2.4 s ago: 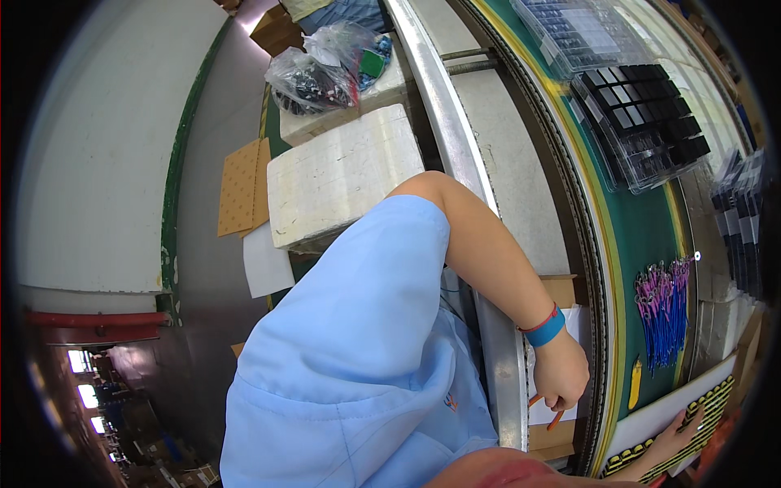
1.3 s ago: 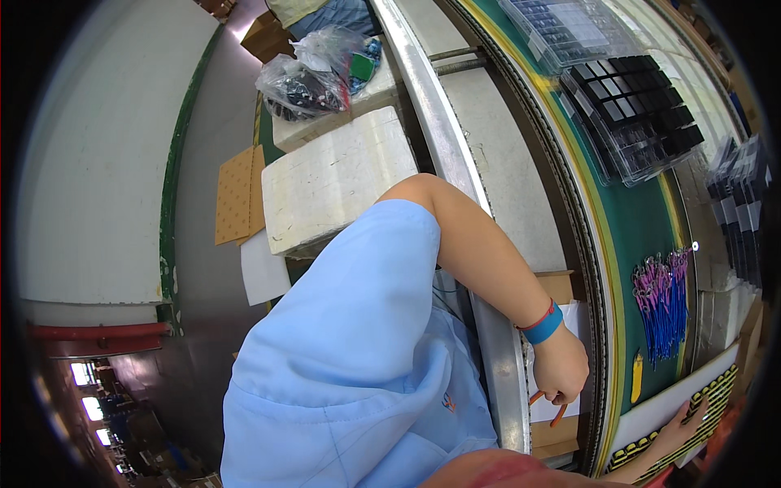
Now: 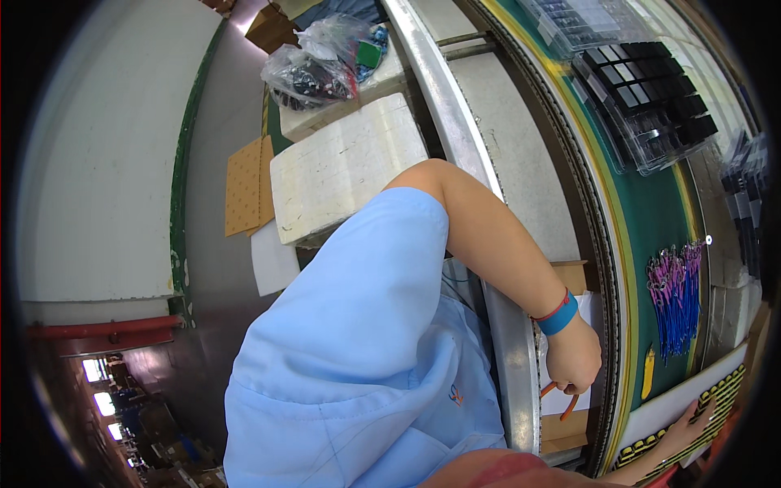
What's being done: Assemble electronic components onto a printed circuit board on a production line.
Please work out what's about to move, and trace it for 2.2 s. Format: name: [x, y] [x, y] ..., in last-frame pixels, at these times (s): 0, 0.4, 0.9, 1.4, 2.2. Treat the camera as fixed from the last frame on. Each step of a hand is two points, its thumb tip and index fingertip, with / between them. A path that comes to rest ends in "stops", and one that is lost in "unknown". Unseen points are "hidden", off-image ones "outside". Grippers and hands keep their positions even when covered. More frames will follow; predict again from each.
green circuit board panel: hidden outside [462, 29] [456, 44] [597, 342]
left hand: [557, 390]/[560, 389] [568, 403]/[578, 396] [413, 4]/outside [406, 16]/[413, 9] [531, 278]/[546, 270]

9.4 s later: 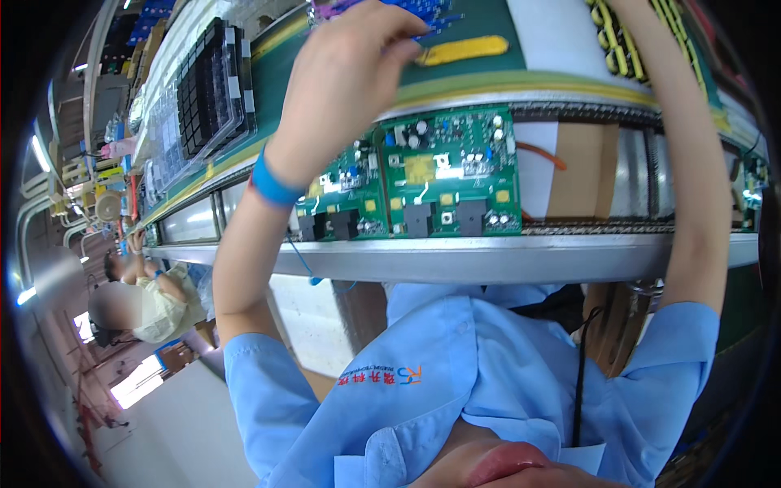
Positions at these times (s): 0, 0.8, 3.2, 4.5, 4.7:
blue wire with ring terminal: hidden hidden [365, 136] [335, 104] [335, 104]
left hand: [406, 68]/[409, 28] outside [359, 128]/[365, 108] [274, 142]/[271, 132] [270, 141]/[267, 135]
right hand: outside outside outside [498, 144]/[463, 111] [506, 137]/[473, 127]

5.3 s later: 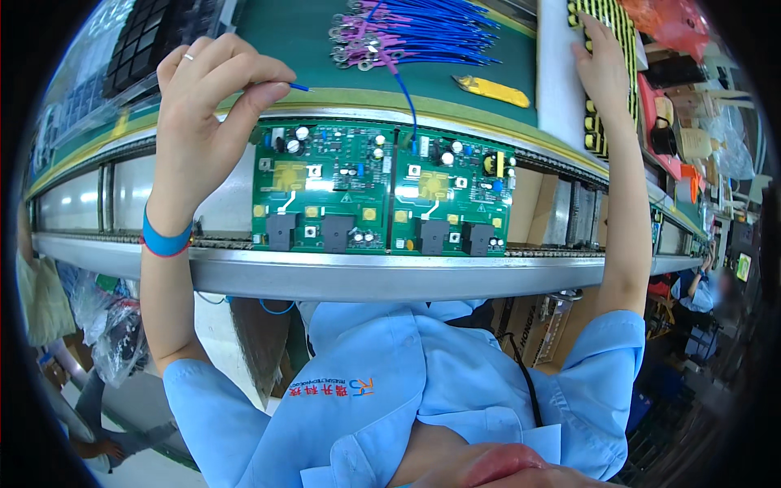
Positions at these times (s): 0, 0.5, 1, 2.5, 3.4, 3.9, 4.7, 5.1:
green circuit board panel: [388, 189] [388, 189] [388, 189] [362, 197] [609, 228] [656, 243] [675, 246] [686, 249]
blue wire with ring terminal: [293, 85] hidden hidden [255, 83] [255, 83] [255, 83] [255, 83] hidden
small yellow and black transformer: hidden [606, 36] [604, 34] [395, 137] [663, 223] stops
left hand: [273, 84]/[272, 82] [245, 118]/[251, 120] [264, 119]/[254, 119] [269, 168]/[257, 173] [476, 208]/[467, 195] [438, 206]/[437, 194] [426, 214]/[422, 199] [427, 211]/[423, 199]
right hand: [582, 39]/[579, 12] [589, 28]/[592, 14] [583, 39]/[587, 16] [390, 184]/[371, 159] [518, 241]/[519, 230] [576, 233]/[574, 221] [638, 221]/[639, 222] [652, 136]/[680, 158]

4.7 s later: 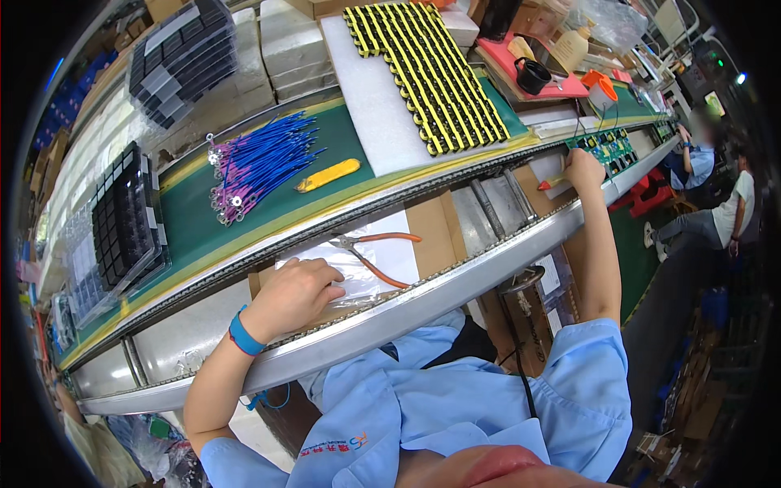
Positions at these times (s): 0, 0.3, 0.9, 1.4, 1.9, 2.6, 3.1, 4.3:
black cup with loop handle: [532, 76] [533, 74] [532, 62] [331, 164] [332, 347] [357, 360] [363, 131] [543, 81]
right hand: [569, 161]/[571, 162] [521, 82]/[561, 75] [519, 69]/[556, 59] [398, 206]/[413, 68] [340, 388]/[292, 184] [500, 373]/[549, 215] [474, 162]/[511, 69] [530, 80]/[541, 74]

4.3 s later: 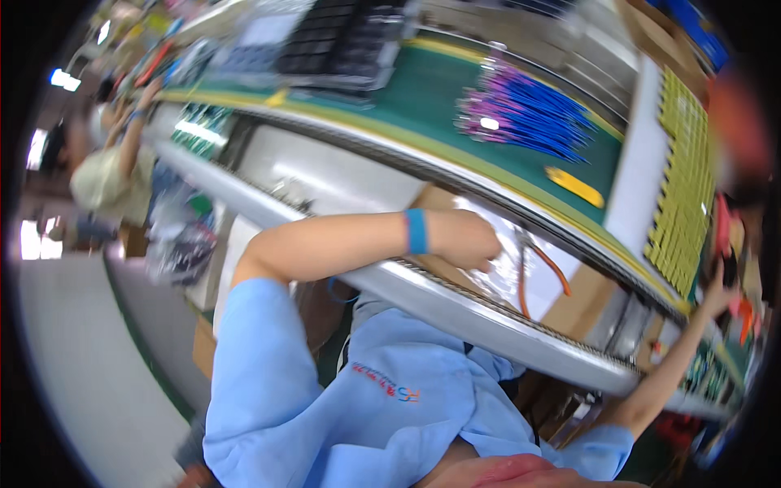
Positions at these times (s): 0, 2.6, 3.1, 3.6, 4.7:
green circuit board panel: [201, 129] [207, 130] [239, 136] [348, 174] [503, 251]
left hand: [480, 271]/[475, 258] [188, 147]/[184, 135] [208, 155]/[204, 141] [282, 178]/[285, 167] [374, 2]/outside

